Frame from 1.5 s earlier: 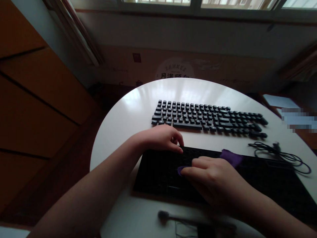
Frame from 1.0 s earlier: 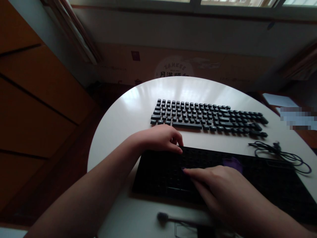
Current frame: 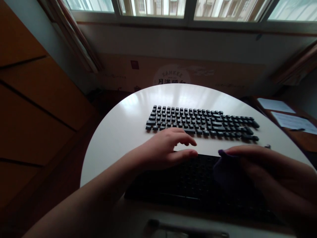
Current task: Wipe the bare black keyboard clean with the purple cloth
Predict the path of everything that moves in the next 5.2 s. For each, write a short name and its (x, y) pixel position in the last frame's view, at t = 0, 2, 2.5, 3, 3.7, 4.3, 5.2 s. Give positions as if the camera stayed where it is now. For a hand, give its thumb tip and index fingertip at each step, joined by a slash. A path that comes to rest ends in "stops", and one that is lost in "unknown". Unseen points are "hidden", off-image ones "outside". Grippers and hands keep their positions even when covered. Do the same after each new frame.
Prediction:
purple cloth: (232, 173) (208, 169) hidden hidden (185, 175) (186, 167) (204, 164)
left hand: (196, 155)/(196, 149) (213, 184)/(211, 166) (179, 125)/(177, 133) (162, 141)/(157, 144) (161, 158)/(163, 152) stops
right hand: (238, 160)/(226, 154) (205, 180)/(204, 173) unknown

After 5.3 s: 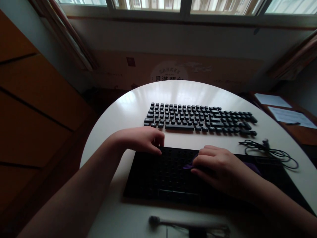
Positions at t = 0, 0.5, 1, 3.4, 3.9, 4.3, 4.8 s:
purple cloth: (223, 168) (222, 168) (225, 166) (238, 154) (215, 172) (228, 167) (244, 162)
right hand: (194, 169)/(195, 170) (195, 169)/(190, 171) (197, 173)/(188, 179) (235, 141)/(232, 146) (216, 180)/(219, 185) unknown

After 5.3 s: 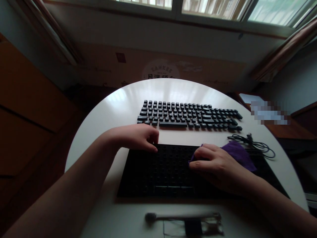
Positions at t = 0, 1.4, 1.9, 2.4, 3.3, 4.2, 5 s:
purple cloth: (233, 154) (241, 153) (238, 149) (237, 150) (237, 151) (245, 159) (229, 158)
right hand: (195, 167)/(190, 168) (205, 161)/(199, 162) (209, 159)/(204, 159) (203, 163)/(196, 167) (202, 168)/(198, 170) (263, 203)/(257, 200) (206, 164)/(192, 145)

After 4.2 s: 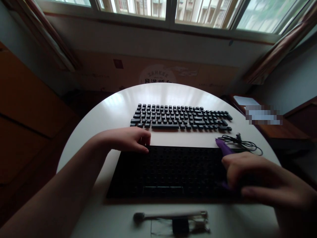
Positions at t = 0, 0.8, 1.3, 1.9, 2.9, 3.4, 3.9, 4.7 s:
purple cloth: (226, 157) (216, 158) (222, 157) (221, 159) (212, 162) (234, 183) outside (207, 179)
left hand: (147, 152)/(145, 148) (146, 152)/(145, 149) (146, 153)/(146, 149) (146, 153)/(145, 148) (146, 152)/(145, 148) (152, 151)/(148, 148) (166, 153)/(165, 148) (169, 152)/(171, 150)
right hand: (240, 198)/(236, 195) (195, 165)/(182, 146) (193, 161)/(180, 146) (192, 160)/(181, 147) (208, 164)/(204, 163) (273, 226)/(267, 217) (313, 223)/(273, 207) (203, 166)/(191, 152)

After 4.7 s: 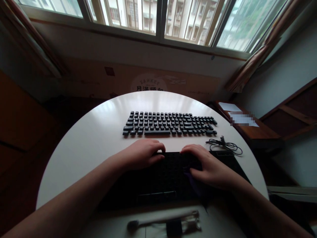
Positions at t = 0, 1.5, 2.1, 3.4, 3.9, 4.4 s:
purple cloth: (197, 181) (230, 199) (224, 191) hidden (250, 178) (216, 169)
left hand: (162, 158)/(163, 155) (162, 158)/(163, 155) (163, 157)/(164, 155) (162, 156)/(163, 154) (162, 156)/(162, 154) (176, 156)/(177, 146)
right hand: (193, 169)/(182, 156) (221, 184)/(218, 189) (198, 168)/(185, 152) unknown

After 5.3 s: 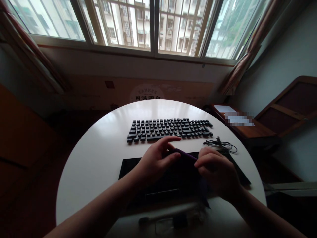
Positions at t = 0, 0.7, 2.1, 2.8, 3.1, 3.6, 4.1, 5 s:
purple cloth: (191, 169) (192, 172) outside (250, 185) (241, 178) (248, 184) (242, 173) (225, 161)
left hand: (180, 157)/(182, 141) (186, 174)/(193, 163) (176, 165)/(180, 155) (176, 165)/(179, 152) unknown
right hand: (199, 165)/(197, 168) (187, 180)/(180, 164) outside/(310, 164) (233, 160)/(231, 160) (234, 174)/(226, 162) (235, 161)/(234, 163) (234, 160)/(233, 157) (218, 167)/(219, 168)

